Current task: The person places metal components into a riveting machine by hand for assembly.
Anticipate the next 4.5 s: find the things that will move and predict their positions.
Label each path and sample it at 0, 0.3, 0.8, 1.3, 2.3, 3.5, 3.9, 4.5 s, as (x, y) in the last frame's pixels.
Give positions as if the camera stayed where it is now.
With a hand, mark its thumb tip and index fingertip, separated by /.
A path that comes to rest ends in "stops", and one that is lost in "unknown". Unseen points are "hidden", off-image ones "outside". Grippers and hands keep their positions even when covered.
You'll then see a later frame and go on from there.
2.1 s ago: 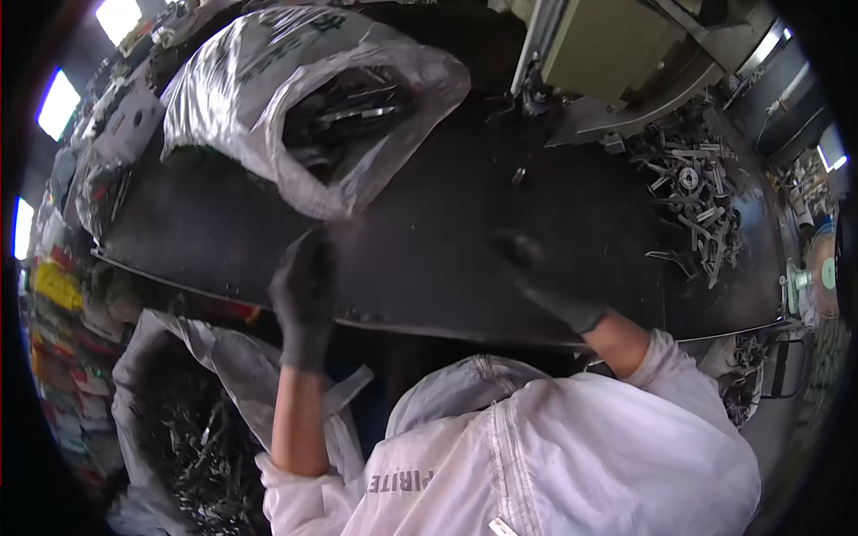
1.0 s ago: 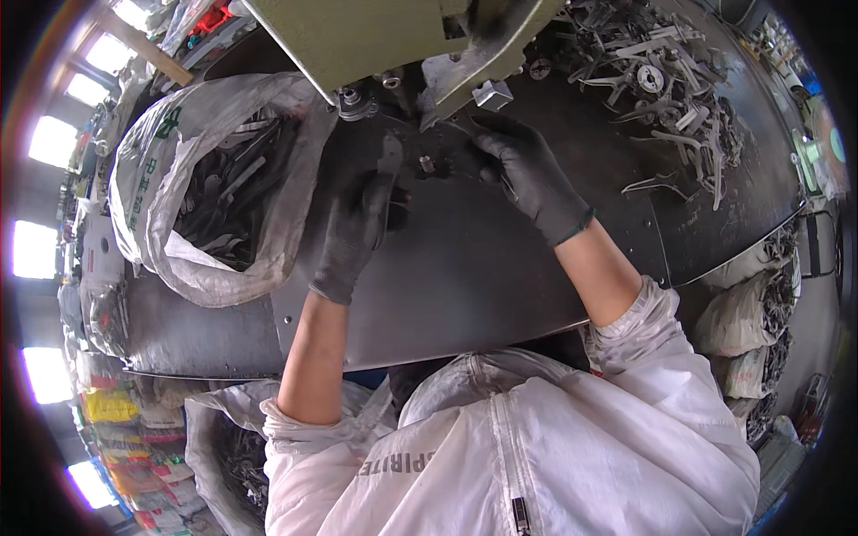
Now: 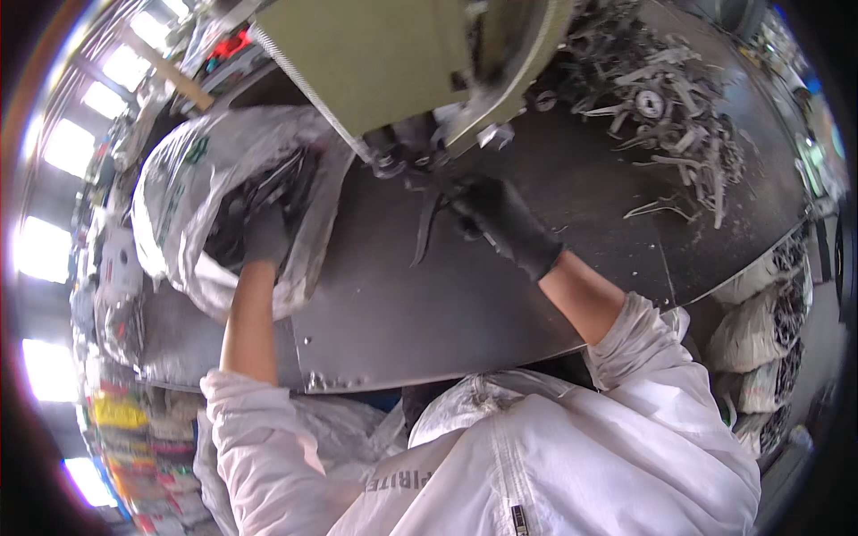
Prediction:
dark metal lever handle: (426, 221) (435, 211) (427, 209) (461, 221) (423, 261) (423, 261) hidden hidden
metal handle with round head: (453, 198) (463, 185) (455, 176) (469, 194) (437, 260) hidden hidden hidden
dark metal lever handle: hidden hidden (279, 182) (305, 177) (422, 192) (436, 230) (426, 248) (407, 283)
metal handle with round head: hidden hidden hidden hidden (465, 181) (464, 202) (456, 220) (441, 256)
dark metal lever handle: hidden hidden hidden hidden hidden (369, 257) (412, 248) (397, 210)
left hand: (276, 210)/(275, 207) (275, 217)/(281, 202) (322, 207)/(297, 191) (313, 199)/(302, 171) (427, 198)/(435, 193) (375, 249)/(380, 226) (439, 249)/(437, 232) (394, 197)/(406, 206)
right hand: (455, 196)/(448, 194) (457, 189)/(453, 195) (459, 185)/(452, 184) (461, 204)/(456, 215) (464, 193)/(455, 174) (462, 217)/(453, 207) (555, 198)/(565, 169) (679, 175)/(693, 148)

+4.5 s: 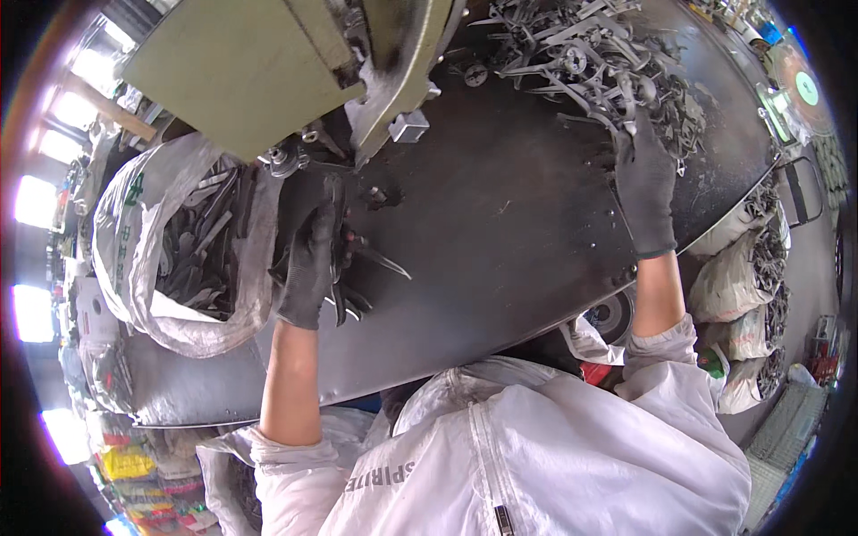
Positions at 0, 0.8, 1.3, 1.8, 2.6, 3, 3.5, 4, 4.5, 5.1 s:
dark metal lever handle: (331, 221) (350, 199) (363, 220) (356, 221) (377, 234) (348, 286) hidden hidden hidden hidden
metal handle with round head: (626, 114) (393, 177) (398, 188) (389, 177) (397, 201) (364, 271) stops
dark metal lever handle: hidden hidden hidden hidden (230, 226) (316, 247) (331, 239) (353, 197) (376, 219) (389, 225)
metal handle with round head: hidden hidden hidden hidden hidden hidden (535, 157) (389, 177) (409, 182) (406, 188)
left hand: (325, 208)/(341, 215) (350, 200)/(360, 195) (347, 205)/(351, 204) (210, 224)/(208, 212) (237, 241)/(227, 215) (312, 289)/(312, 276) (338, 235)/(346, 225) (351, 210)/(363, 203) (294, 216)/(295, 204) (201, 250)/(195, 236)
right hand: (625, 134)/(637, 104) (394, 175)/(384, 170) (397, 197)/(390, 182) (392, 190)/(384, 183) (394, 208)/(388, 203) (451, 169)/(441, 161) (530, 169)/(520, 161) (388, 188)/(376, 185) (405, 190)/(397, 180) (407, 199)/(403, 203)

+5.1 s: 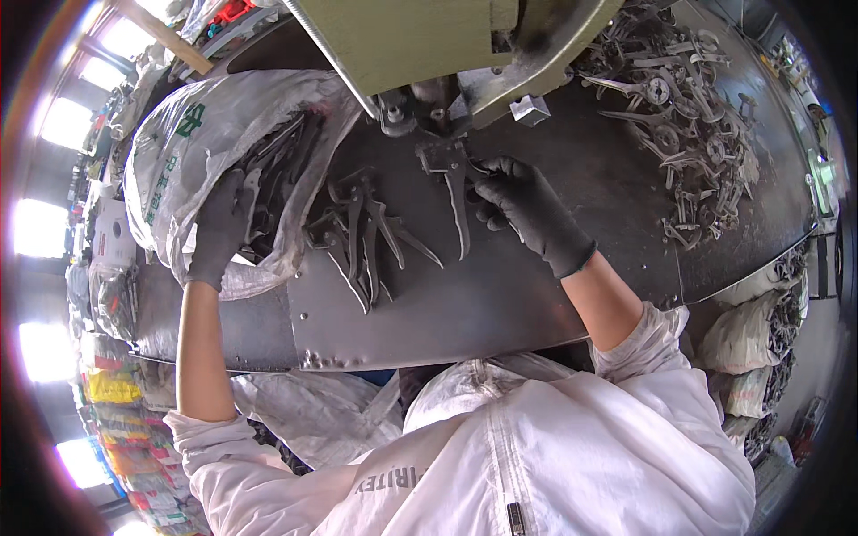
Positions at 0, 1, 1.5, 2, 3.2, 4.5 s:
dark metal lever handle: hidden (384, 204) (392, 203) (431, 165) (435, 193) hidden
metal handle with round head: hidden (624, 112) (566, 115) (476, 152) (472, 167) hidden
left hand: (248, 189)/(244, 174) (403, 202)/(396, 197) (400, 205)/(396, 183) (429, 172)/(434, 162) (284, 205)/(281, 184) (420, 198)/(411, 194)
right hand: (481, 180)/(476, 183) (642, 109)/(638, 110) (562, 135)/(562, 128) (469, 164)/(461, 150) (479, 177)/(473, 167) (669, 169)/(694, 153)

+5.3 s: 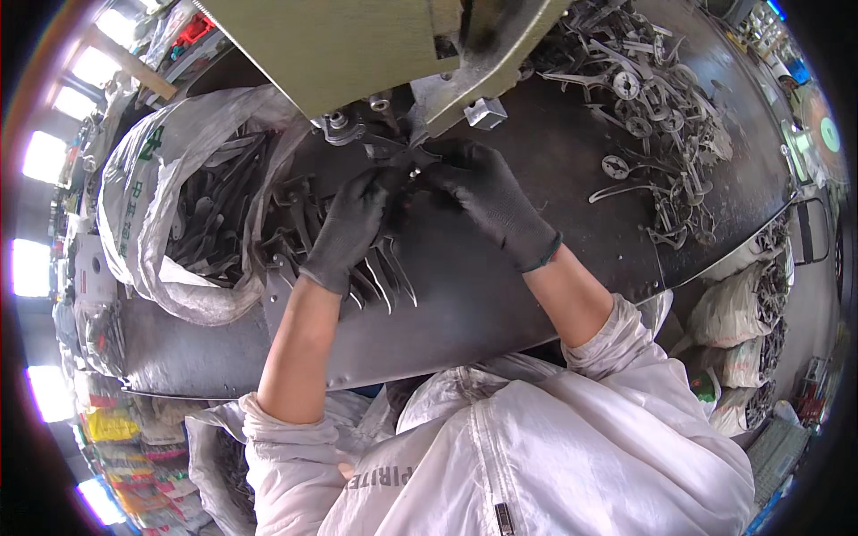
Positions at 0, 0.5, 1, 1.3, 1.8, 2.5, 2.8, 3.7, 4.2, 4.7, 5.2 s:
dark metal lever handle: (391, 174) (411, 199) (418, 210) (427, 217) hidden hidden hidden hidden hidden hidden hidden
metal handle with round head: (437, 158) (449, 165) (445, 172) (450, 179) hidden hidden hidden hidden hidden hidden hidden
dark metal lever handle: hidden hidden hidden (258, 220) (449, 195) (393, 178) (397, 173) (406, 209) (384, 203) hidden hidden
metal handle with round head: hidden hidden hidden hidden (567, 89) (445, 155) (435, 160) (436, 172) (426, 182) hidden hidden
dark metal lever handle: hidden hidden hidden hidden hidden hidden hidden hidden (224, 215) (465, 193) (370, 195)
metal handle with round head: hidden hidden hidden hidden hidden hidden hidden hidden hidden (565, 77) (478, 166)
left hand: (386, 182)/(390, 172) (330, 182)/(327, 171) (202, 222)/(217, 223) (245, 244)/(239, 214) (452, 230)/(456, 209) (384, 195)/(394, 174) (385, 197)/(398, 171) (193, 219)/(177, 206) (218, 217)/(212, 192) (458, 227)/(457, 188) (376, 203)/(374, 189)
right hand: (432, 169)/(424, 155) (451, 175)/(445, 164) (446, 185)/(438, 177) (444, 188)/(437, 185) (573, 80)/(569, 78) (445, 159)/(434, 149) (435, 177)/(427, 152) (444, 187)/(436, 169) (427, 197)/(419, 183) (571, 62)/(566, 53) (480, 180)/(477, 164)

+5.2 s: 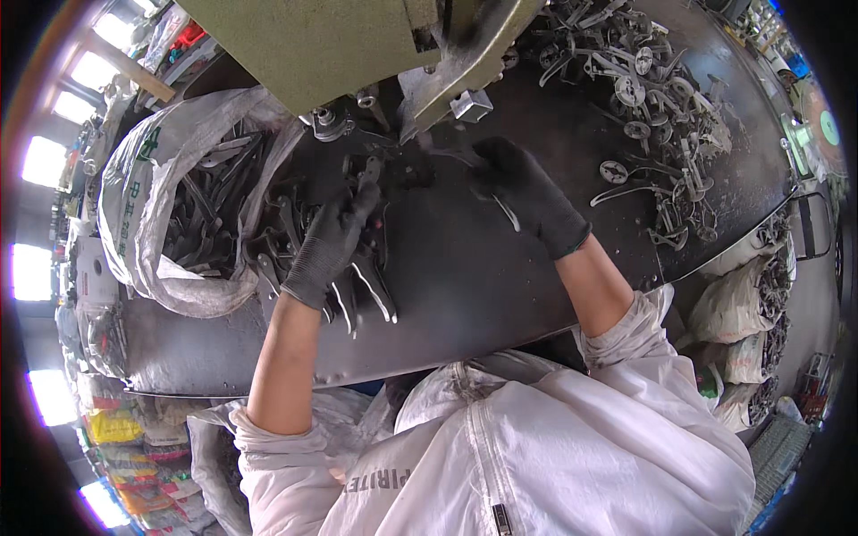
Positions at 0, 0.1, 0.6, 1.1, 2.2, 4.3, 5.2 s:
dark metal lever handle: (365, 194) (375, 187) (392, 177) (395, 196) (385, 229) hidden hidden
metal handle with round head: (472, 163) (472, 154) (430, 165) (431, 163) (424, 228) hidden hidden
dark metal lever handle: hidden hidden hidden hidden (221, 198) (388, 209) (398, 196)
metal handle with round head: hidden hidden hidden hidden (570, 80) (423, 170) (432, 183)
left hand: (370, 203)/(368, 189) (372, 194)/(372, 180) (384, 196)/(385, 181) (196, 239)/(189, 214) (229, 221)/(233, 201) (208, 203)/(194, 188) (442, 269)/(437, 244)
right hand: (474, 177)/(471, 161) (464, 161)/(460, 147) (424, 176)/(415, 163) (433, 165)/(424, 163) (561, 62)/(558, 62) (427, 176)/(418, 157) (433, 198)/(428, 182)

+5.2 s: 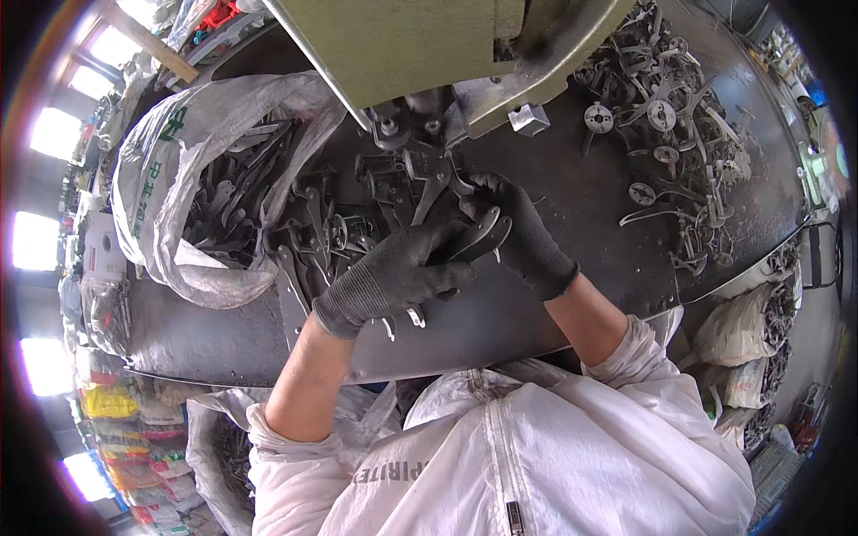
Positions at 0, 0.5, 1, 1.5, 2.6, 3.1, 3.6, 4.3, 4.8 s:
dark metal lever handle: (472, 239) (454, 243) (492, 232) (464, 193) (418, 172) (424, 202) (437, 201) (445, 207) (445, 207)
metal handle with round head: hidden hidden hidden hidden (463, 162) (453, 167) (464, 169) (474, 204) (474, 204)
bunch of riveted metal plier tools: hidden hidden hidden hidden hidden (362, 253) (356, 263) (370, 226) (386, 233)
left hand: (473, 275)/(467, 249) (457, 277)/(453, 261) (494, 268)/(488, 252) (474, 226)/(462, 218) (400, 207)/(406, 193) (391, 205)/(393, 188) (302, 249)/(313, 230) (319, 232)/(316, 224) (370, 243)/(375, 224)
right hand: (465, 203)/(460, 187) (462, 203)/(453, 190) (460, 207)/(454, 185) (462, 121)/(475, 96) (459, 180)/(454, 170) (458, 179)/(450, 172) (459, 174)/(454, 169) (378, 240)/(410, 166) (400, 250)/(414, 190)

